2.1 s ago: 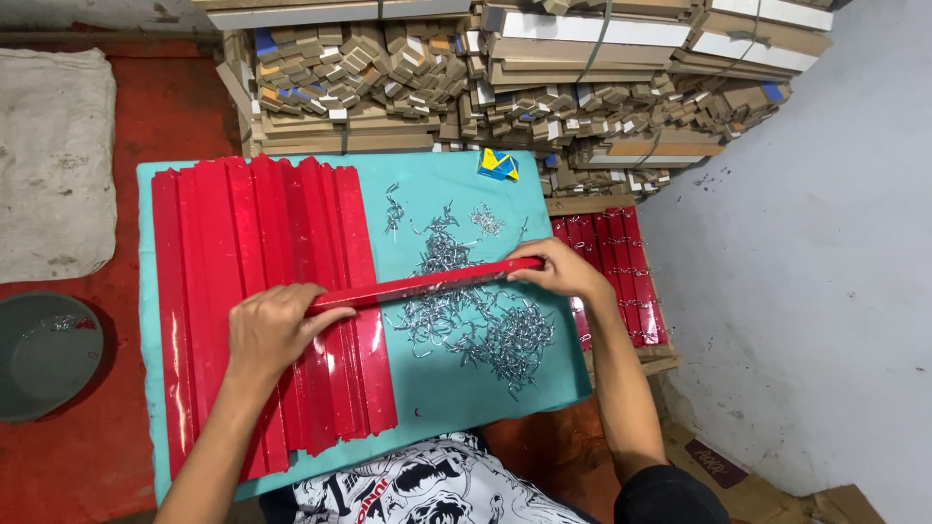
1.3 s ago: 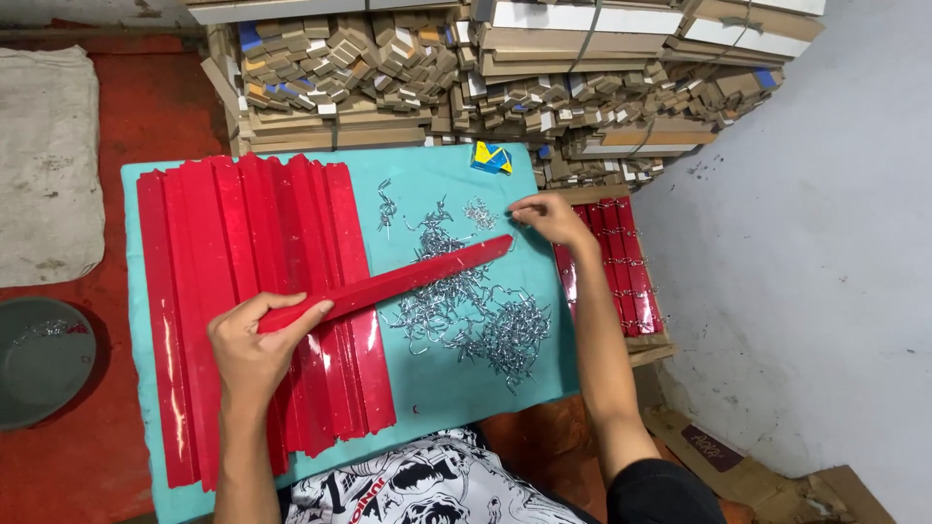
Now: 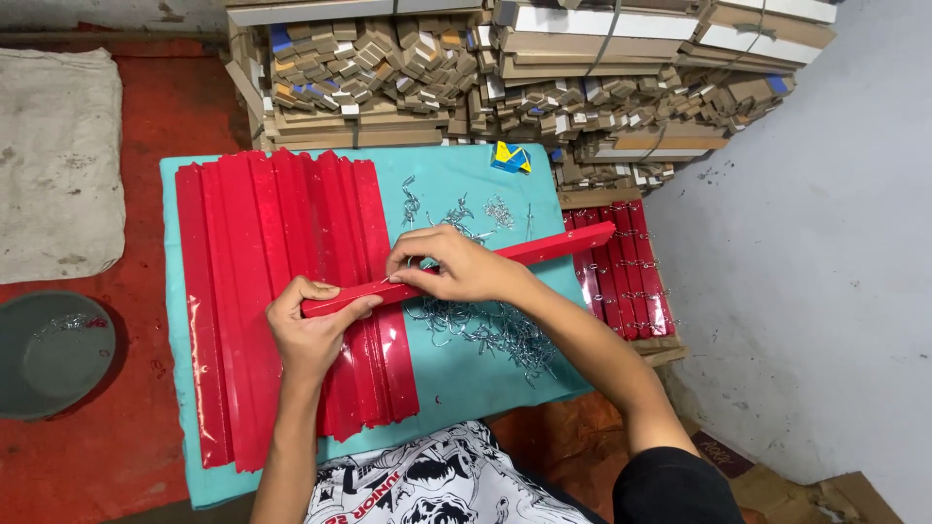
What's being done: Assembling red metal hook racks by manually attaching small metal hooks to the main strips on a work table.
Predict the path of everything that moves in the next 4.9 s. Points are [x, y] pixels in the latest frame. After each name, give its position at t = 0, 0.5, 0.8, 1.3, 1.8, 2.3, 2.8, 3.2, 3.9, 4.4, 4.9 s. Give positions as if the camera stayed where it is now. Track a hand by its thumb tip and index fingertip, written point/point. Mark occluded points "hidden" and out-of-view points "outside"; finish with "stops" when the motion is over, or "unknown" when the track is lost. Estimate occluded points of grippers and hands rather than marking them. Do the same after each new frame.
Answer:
long red rack strip: [463, 268] [462, 261] [462, 257] [442, 251] [458, 262] [469, 275] [456, 262] [450, 265] [477, 283] stops
left hand: [366, 298]/[326, 300] [378, 291]/[335, 290] [377, 288]/[334, 288] [381, 280]/[344, 289] [375, 289]/[332, 296] [374, 297]/[330, 298] [373, 291]/[330, 298] [388, 291]/[349, 297] [381, 303]/[338, 302] [378, 303]/[335, 302] [388, 303]/[347, 298]
right hand: [392, 276]/[390, 278] [389, 268]/[381, 273] [385, 260]/[373, 269] [385, 266]/[389, 275] [394, 283]/[366, 268] [382, 283]/[355, 282] [385, 278]/[382, 284] [388, 281]/[400, 285] [392, 288]/[376, 291] [404, 285]/[393, 288] [408, 287]/[401, 289]

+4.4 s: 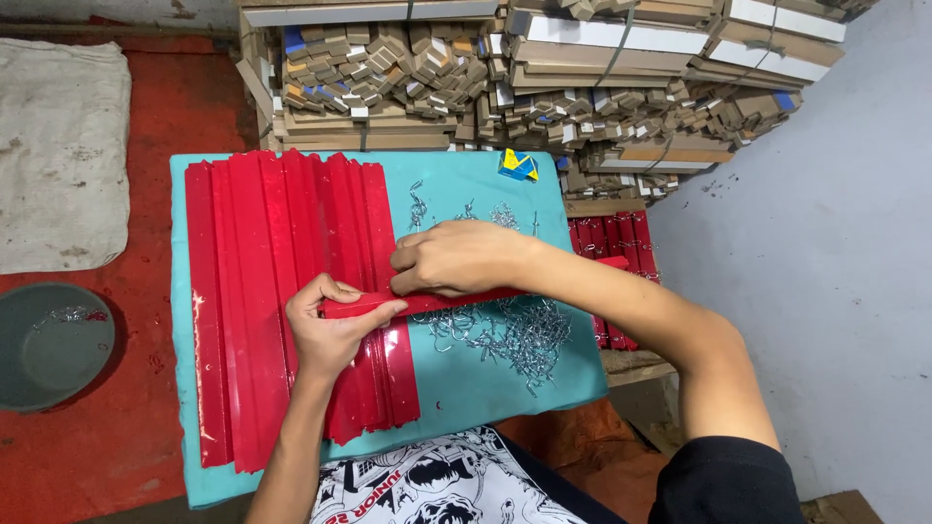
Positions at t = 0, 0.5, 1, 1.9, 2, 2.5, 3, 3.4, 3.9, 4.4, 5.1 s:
long red rack strip: [478, 291] [480, 292] [483, 296] [474, 267] [471, 269] [462, 288] stops
left hand: [386, 306]/[343, 304] [396, 306]/[355, 301] [385, 305]/[348, 300] [370, 291]/[329, 292] [372, 291]/[329, 293] [375, 299]/[331, 300] [379, 299]/[338, 297] [388, 299]/[344, 297] [382, 304]/[340, 302] stops
right hand: [414, 290]/[402, 293] [417, 291]/[410, 294] [409, 278]/[393, 284] [392, 281]/[401, 288] [393, 281]/[396, 288] [398, 274]/[383, 273] [387, 286]/[414, 293] [388, 281]/[413, 286] [390, 282]/[387, 282] [396, 283]/[388, 279] [382, 281]/[410, 278]

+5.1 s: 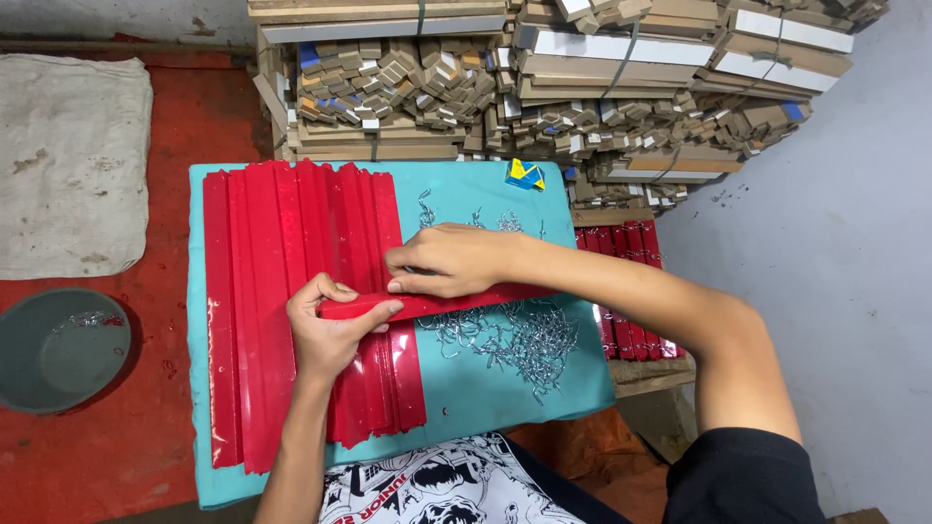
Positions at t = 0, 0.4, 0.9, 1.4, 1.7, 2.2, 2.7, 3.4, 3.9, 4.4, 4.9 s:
long red rack strip: [473, 294] [477, 291] [478, 303] [480, 303] [476, 300] [480, 310] [470, 302] [415, 308] [422, 307] [439, 297] [458, 297]
small metal screw eye: hidden hidden hidden hidden hidden hidden hidden [331, 311] [339, 309] [364, 292] [377, 293]
thin metal rod tool: [542, 229] [542, 229] [542, 229] [542, 229] [542, 229] [542, 229] [542, 229] [542, 229] [544, 245] [501, 256] [401, 282]
left hand: [388, 305]/[348, 304] [394, 306]/[355, 306] [392, 309]/[354, 307] [391, 311]/[349, 308] [390, 309]/[350, 308] [395, 314]/[355, 308] [384, 313]/[347, 309] [329, 325]/[286, 329] [338, 324]/[295, 328] [363, 310]/[318, 307] [373, 308]/[329, 302]
right hand: [390, 285]/[417, 282] [401, 289]/[421, 295] [396, 307]/[427, 302] [400, 293]/[403, 289] [392, 291]/[417, 299] [409, 296]/[404, 298] [395, 291]/[412, 296] [562, 235]/[560, 235] [536, 253]/[540, 252] [498, 220]/[493, 217] [419, 276]/[410, 276]

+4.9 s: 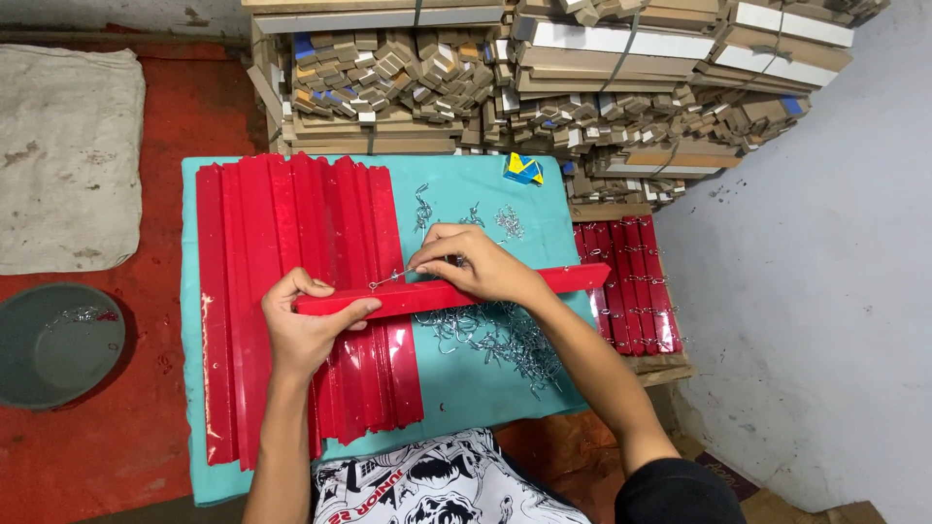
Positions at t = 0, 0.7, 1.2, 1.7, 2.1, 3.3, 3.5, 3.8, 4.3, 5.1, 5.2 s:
long red rack strip: [454, 291] [453, 294] [460, 305] [444, 279] [471, 298] [464, 285] [457, 271] [469, 306] [460, 277] stops
small metal screw eye: [373, 287] [372, 288] [367, 284] [363, 281] hidden [388, 285] [392, 276] [393, 280] [395, 286] stops
left hand: [368, 302]/[324, 297] [369, 303]/[326, 300] [401, 312]/[372, 306] [363, 295]/[323, 300] [404, 306]/[376, 292] [386, 296]/[347, 300] [380, 288]/[341, 296] [401, 308]/[365, 301] [385, 299]/[346, 302] [382, 297]/[345, 303] [394, 293]/[356, 299]
right hand: [415, 270]/[406, 270] [415, 279]/[411, 279] [348, 319]/[329, 301] [413, 266]/[418, 239] [341, 298]/[324, 280] [422, 241]/[436, 215] [420, 283]/[427, 274] [355, 266]/[354, 229] [418, 303]/[419, 292] [431, 296]/[434, 280] [424, 329]/[411, 326]

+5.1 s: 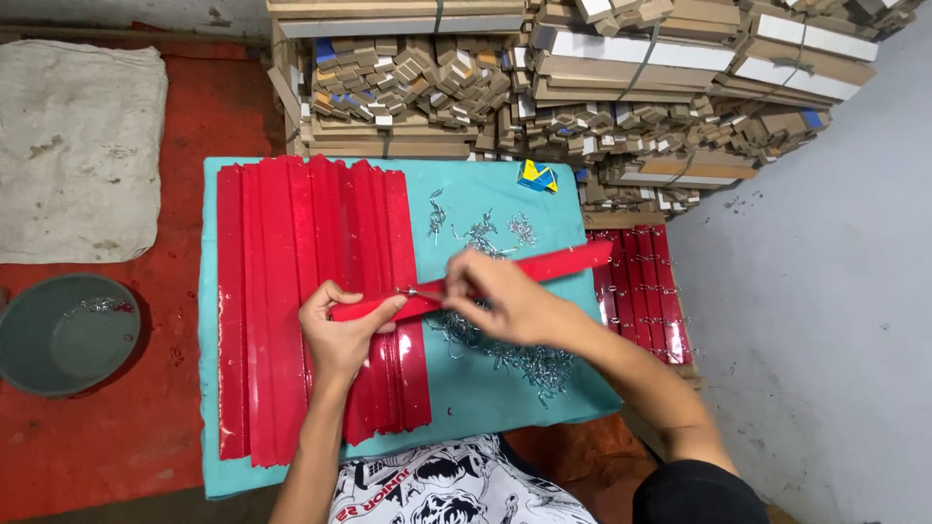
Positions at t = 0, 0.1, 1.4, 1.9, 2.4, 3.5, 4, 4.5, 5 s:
long red rack strip: [473, 284] [477, 282] [481, 295] [474, 293] [463, 263] [485, 267] [493, 269] [464, 302] [426, 312]
small metal screw eye: [411, 291] [412, 297] hidden hidden hidden hidden [468, 364] [454, 395] hidden
left hand: [396, 301]/[359, 305] [408, 297]/[370, 302] [414, 307]/[391, 309] [414, 309]/[376, 309] [380, 290]/[340, 299] [422, 368]/[425, 361] [471, 369]/[482, 374] [462, 333]/[445, 308] [406, 262]/[417, 258]
right hand: [445, 302]/[449, 287] [437, 335]/[425, 331] [403, 363]/[396, 355] [447, 285]/[464, 261] [483, 325]/[483, 308] [488, 268]/[480, 252] [498, 262]/[484, 264] [471, 282]/[460, 277] [482, 278]/[474, 273]

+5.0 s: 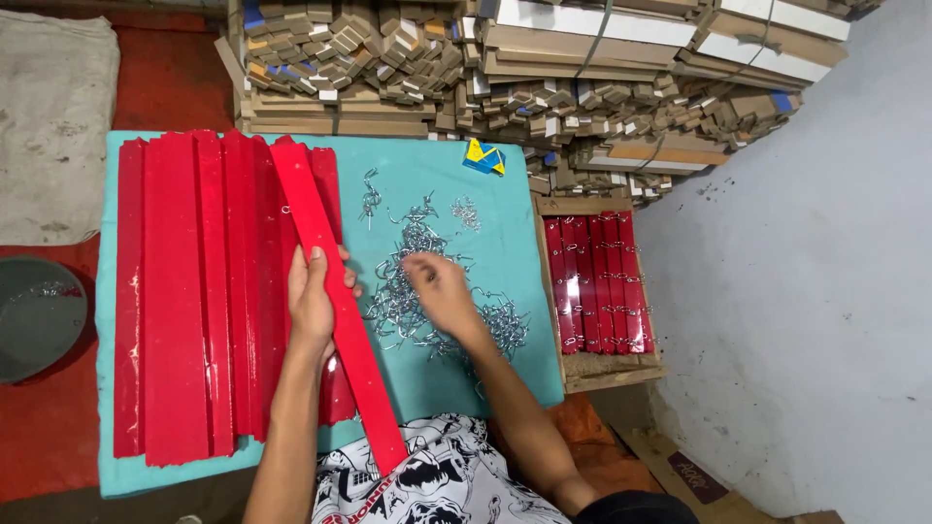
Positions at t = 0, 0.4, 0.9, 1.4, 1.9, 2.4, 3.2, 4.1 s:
right hand: [409, 267]/[401, 261] [447, 244]/[430, 225] [411, 228]/[399, 223] [421, 228]/[416, 211] [428, 233]/[429, 215] [444, 209]/[430, 204] [434, 205]/[427, 199] [435, 201]/[433, 199]

